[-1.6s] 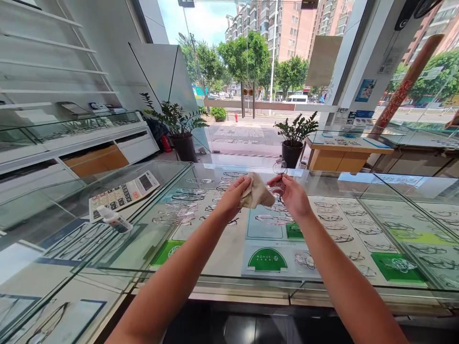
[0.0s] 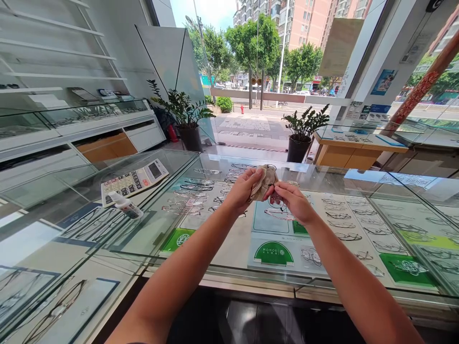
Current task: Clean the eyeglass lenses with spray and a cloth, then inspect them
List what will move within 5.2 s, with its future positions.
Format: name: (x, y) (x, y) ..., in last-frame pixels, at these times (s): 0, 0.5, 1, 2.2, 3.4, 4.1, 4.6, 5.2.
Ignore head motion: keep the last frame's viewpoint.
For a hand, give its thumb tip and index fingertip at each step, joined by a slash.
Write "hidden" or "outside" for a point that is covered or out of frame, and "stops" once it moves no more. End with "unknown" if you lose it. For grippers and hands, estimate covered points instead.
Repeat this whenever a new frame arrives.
beige cleaning cloth: (263, 183) (265, 180) (267, 181) (267, 183) (267, 187) (269, 184) (271, 186) (271, 204)
round thin-rimmed eyeglasses: (271, 179) (272, 178) (272, 180) (271, 179) (271, 184) (273, 179) (288, 170) (278, 175)
left hand: (264, 169)/(261, 175) (267, 173)/(260, 176) (273, 178)/(269, 190) (277, 182)/(268, 185) (270, 180)/(268, 187) (269, 174)/(270, 186) (268, 175)/(273, 181) (280, 187)/(279, 200)
right hand: (275, 186)/(267, 196) (276, 186)/(269, 195) (274, 188)/(268, 198) (273, 189)/(267, 200) (276, 191)/(271, 201) (274, 188)/(268, 196) (290, 176)/(283, 178) (280, 182)/(271, 181)

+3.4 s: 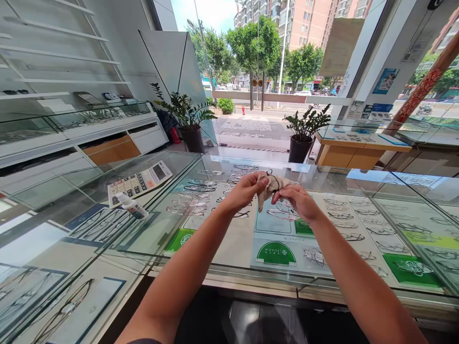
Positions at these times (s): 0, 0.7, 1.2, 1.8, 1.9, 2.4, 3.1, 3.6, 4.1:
beige cleaning cloth: (269, 187) (271, 185) (273, 186) (274, 204) (274, 204) (275, 197) (276, 200) (275, 200) (272, 189)
round thin-rimmed eyeglasses: (273, 184) (275, 180) (290, 171) (280, 176) (279, 176) (283, 176) (283, 176) (283, 176) (300, 171)
left hand: (272, 180)/(270, 188) (271, 174)/(272, 186) (270, 175)/(275, 181) (282, 187)/(281, 200) (284, 190)/(281, 200) (287, 189)/(284, 195) (277, 180)/(280, 185) (281, 183)/(282, 183) (263, 169)/(268, 178)
right hand: (278, 191)/(273, 202) (276, 188)/(270, 196) (292, 176)/(284, 178) (282, 183)/(273, 182) (281, 183)/(272, 181) (284, 180)/(274, 180) (281, 182)/(270, 179) (281, 182)/(279, 184) (300, 171)/(298, 173)

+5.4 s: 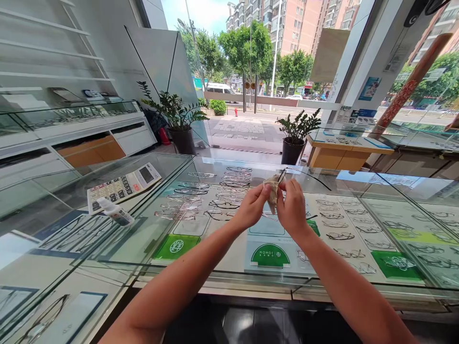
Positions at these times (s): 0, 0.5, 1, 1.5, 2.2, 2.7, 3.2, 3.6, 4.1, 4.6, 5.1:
beige cleaning cloth: (273, 193) (271, 217) (288, 250) (284, 247) stops
round thin-rimmed eyeglasses: (283, 182) (303, 172) (302, 174) (281, 186) (283, 108) (283, 116) (288, 116) (289, 116) (291, 118) (288, 115) (288, 116)
left hand: (273, 186)/(273, 199) (282, 194)/(288, 204) (300, 237)/(295, 236) (284, 195)/(274, 168) (274, 114)/(253, 95) (279, 122)/(253, 110) (282, 125)/(264, 110) (286, 126)/(264, 108) (285, 128)/(267, 108) (281, 128)/(263, 111) (273, 128)/(261, 116)
right hand: (279, 186)/(278, 193) (305, 169)/(301, 175) (310, 172)/(309, 179) (293, 189)/(292, 197) (305, 134)/(315, 110) (298, 129)/(314, 113) (308, 128)/(316, 110) (307, 129)/(314, 114) (306, 132)/(315, 118) (308, 128)/(319, 112) (308, 128)/(317, 109)

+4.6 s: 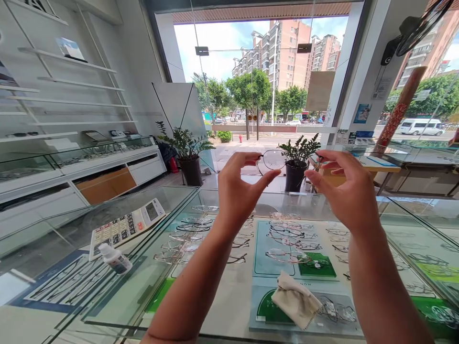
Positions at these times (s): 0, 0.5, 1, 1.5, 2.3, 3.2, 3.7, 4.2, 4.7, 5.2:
left hand: (280, 171)/(263, 157) (273, 171)/(261, 159) (269, 169)/(260, 157) (275, 170)/(260, 159) (280, 170)/(263, 160) (279, 171)/(264, 160) (278, 170)/(261, 158) (278, 168)/(258, 158) stops
right hand: (306, 171)/(315, 154) (306, 171)/(313, 153) (309, 169)/(309, 155) (312, 168)/(308, 153) (312, 168)/(308, 152) (313, 168)/(310, 151) (308, 167)/(308, 150) (311, 162)/(307, 157) (316, 159)/(311, 156) (317, 159)/(316, 159)

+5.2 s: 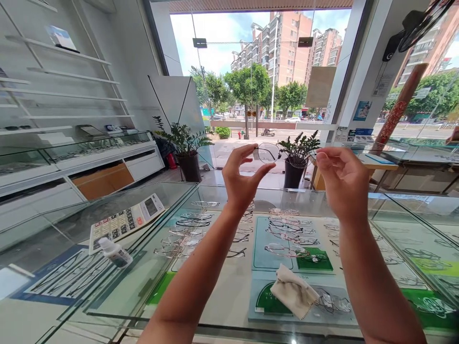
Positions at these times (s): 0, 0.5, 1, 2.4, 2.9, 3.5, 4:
round thin-rimmed eyeglasses: (284, 154) (283, 153) (284, 154) (286, 176) (284, 182) (289, 170) (273, 170)
left hand: (275, 164)/(258, 147) (277, 163)/(258, 146) (274, 163)/(260, 147) (285, 183)/(278, 162) (279, 182)/(276, 161) (281, 171)/(279, 175) (277, 173)/(272, 179)
right hand: (318, 155)/(317, 155) (320, 153)/(317, 154) (315, 156)/(314, 160) (296, 175)/(295, 179) (288, 179)/(287, 183) (289, 169)/(288, 173) (277, 180)/(271, 178)

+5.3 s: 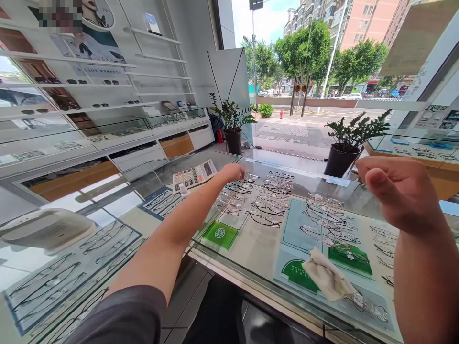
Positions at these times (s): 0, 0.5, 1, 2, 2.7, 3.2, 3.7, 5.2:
dark thin-framed eyeglasses: hidden hidden (252, 162) (321, 199) (320, 200) (321, 200) (311, 189) (323, 190)
left hand: (242, 180)/(242, 179) (245, 175)/(246, 173) (249, 165)/(248, 165) (323, 201)/(314, 202) (323, 203)/(314, 203) (324, 204)/(316, 204) (315, 192)/(308, 192) (318, 200)/(312, 200)
right hand: (362, 173)/(389, 192) (402, 148)/(414, 188) (389, 151)/(400, 188) (340, 193)/(347, 219) (323, 205)/(324, 205) (324, 204)/(326, 205) (332, 202)/(334, 203) (337, 198)/(338, 182)

